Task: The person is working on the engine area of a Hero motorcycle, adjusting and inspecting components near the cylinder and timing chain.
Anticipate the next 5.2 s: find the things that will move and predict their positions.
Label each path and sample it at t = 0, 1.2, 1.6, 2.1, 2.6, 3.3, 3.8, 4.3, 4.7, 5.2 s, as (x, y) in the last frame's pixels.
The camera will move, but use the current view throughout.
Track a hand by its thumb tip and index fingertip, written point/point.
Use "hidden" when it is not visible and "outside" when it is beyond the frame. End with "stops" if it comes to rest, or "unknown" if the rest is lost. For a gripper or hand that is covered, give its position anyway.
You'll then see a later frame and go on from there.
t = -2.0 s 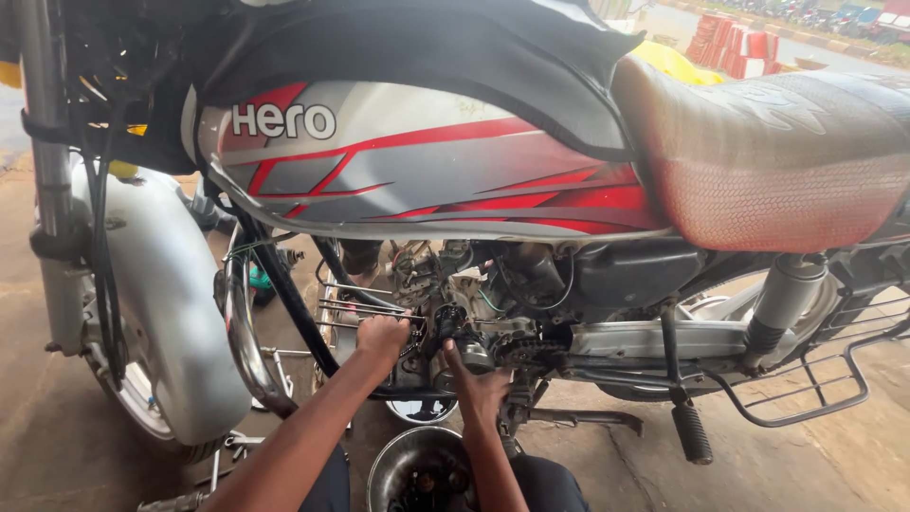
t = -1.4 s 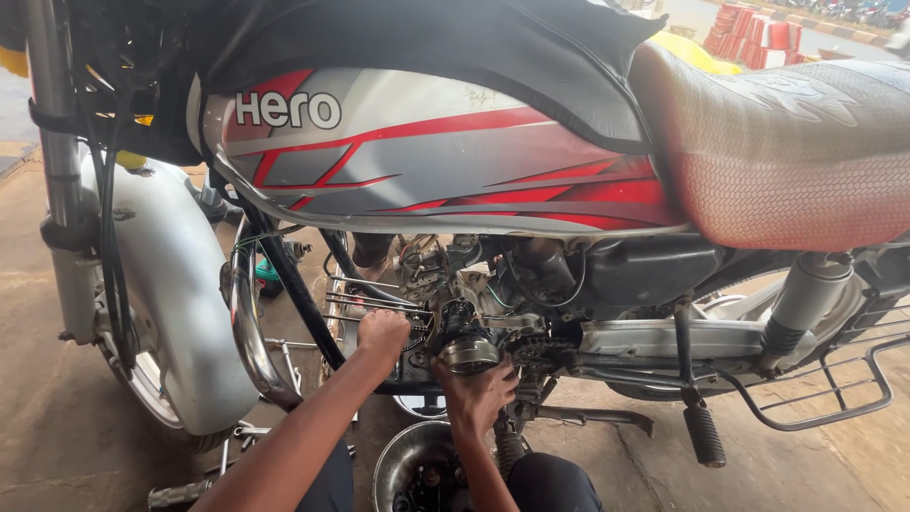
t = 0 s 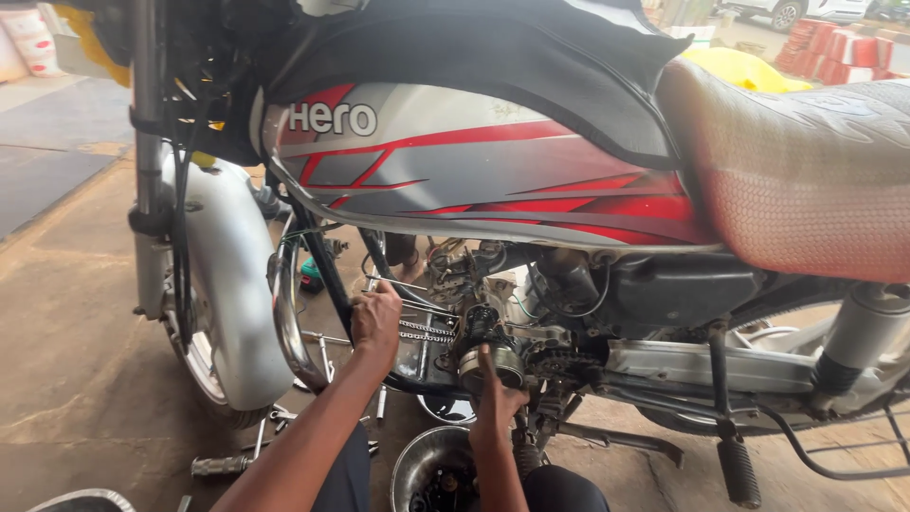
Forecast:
metal timing chain: (424, 333) (429, 334) (431, 332) (431, 334) (431, 335) (432, 335) (433, 333) (434, 333) (433, 357) (445, 348)
left hand: (376, 307)/(373, 296) (371, 324)/(356, 298) (373, 322)/(358, 291) (374, 323)/(362, 293) (375, 319)/(362, 288) (377, 321)/(363, 291) (379, 321)/(366, 289) (379, 315)/(366, 289) (384, 328)/(378, 292) (435, 324)/(437, 332)
right hand: (476, 354)/(524, 384) (516, 360)/(508, 358) (487, 355)/(537, 386) (470, 361)/(543, 373) (463, 367)/(541, 368) (465, 370)/(541, 366) (467, 373)/(542, 367) (479, 361)/(532, 373) (477, 363)/(529, 376) (467, 368)/(523, 380)

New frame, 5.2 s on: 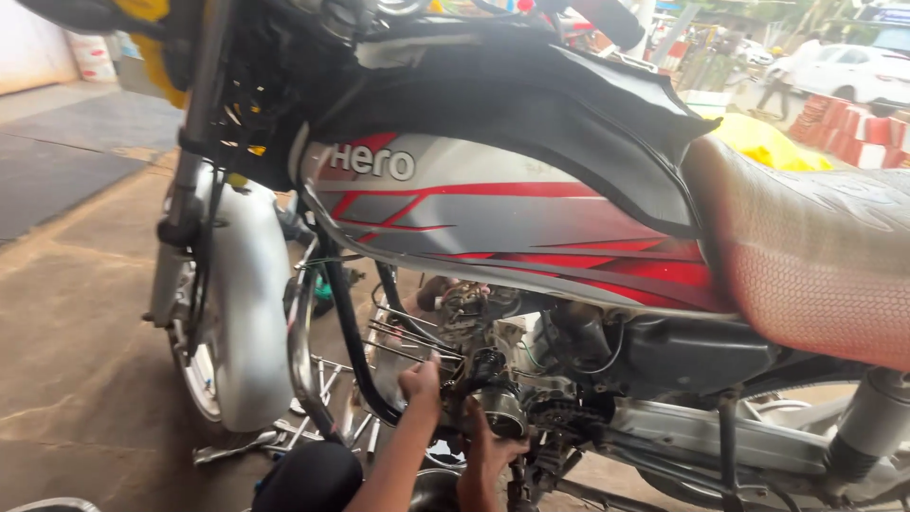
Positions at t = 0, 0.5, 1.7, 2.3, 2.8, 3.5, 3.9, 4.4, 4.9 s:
left hand: (439, 356)/(439, 365) (440, 352)/(439, 347) (435, 348)/(433, 346) (431, 350)/(432, 346) (432, 348)/(432, 349) (436, 352)/(435, 349) (437, 351)/(437, 348) (438, 352)/(437, 348) (437, 359)/(435, 356)

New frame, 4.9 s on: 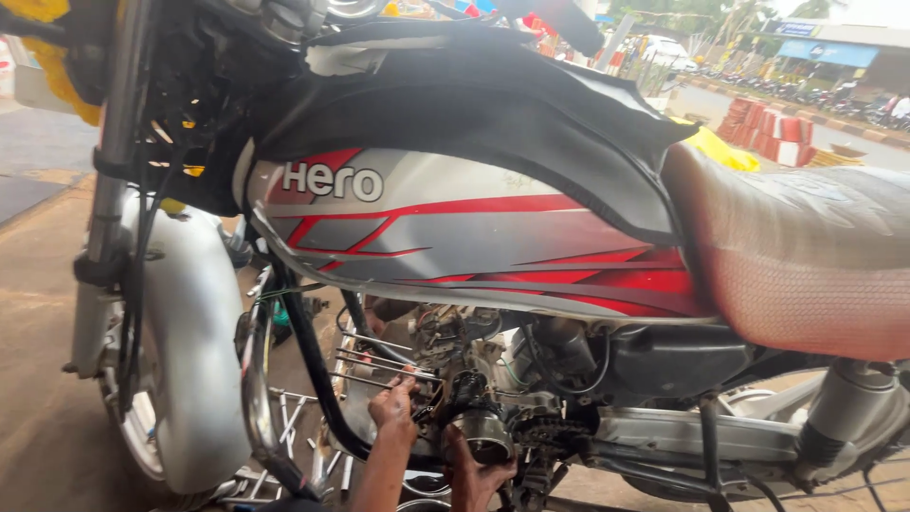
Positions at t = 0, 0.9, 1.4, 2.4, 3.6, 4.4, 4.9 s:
metal timing chain: (424, 407) (422, 408) (424, 408) (425, 387) (425, 375) (404, 379) (401, 389)
round metal flywheel rotor: (482, 435) (481, 435) (484, 431) (479, 431) (484, 422) (477, 413) (478, 414)
left hand: (414, 375)/(411, 371) (412, 374)/(410, 372) (406, 371)/(411, 379) (401, 394)/(401, 398) (389, 383)/(395, 381) (360, 359)/(331, 345) (352, 378)/(348, 345)
right hand: (452, 429)/(509, 444) (450, 427)/(509, 445) (449, 426)/(510, 443) (447, 423)/(506, 441) (441, 425)/(529, 430) (441, 417)/(524, 438) (440, 418)/(523, 425)

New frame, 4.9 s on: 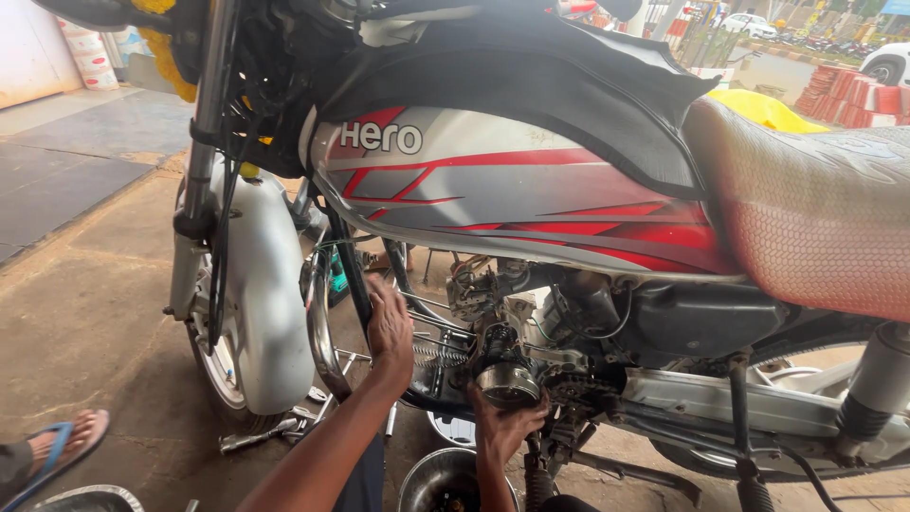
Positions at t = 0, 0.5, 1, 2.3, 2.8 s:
metal timing chain: (435, 354) (463, 367) (462, 367) (461, 361) (461, 359)
left hand: (391, 340)/(389, 310) (454, 340)/(448, 344) (454, 334)/(451, 332) (452, 333)/(442, 336) (453, 332)/(451, 333)

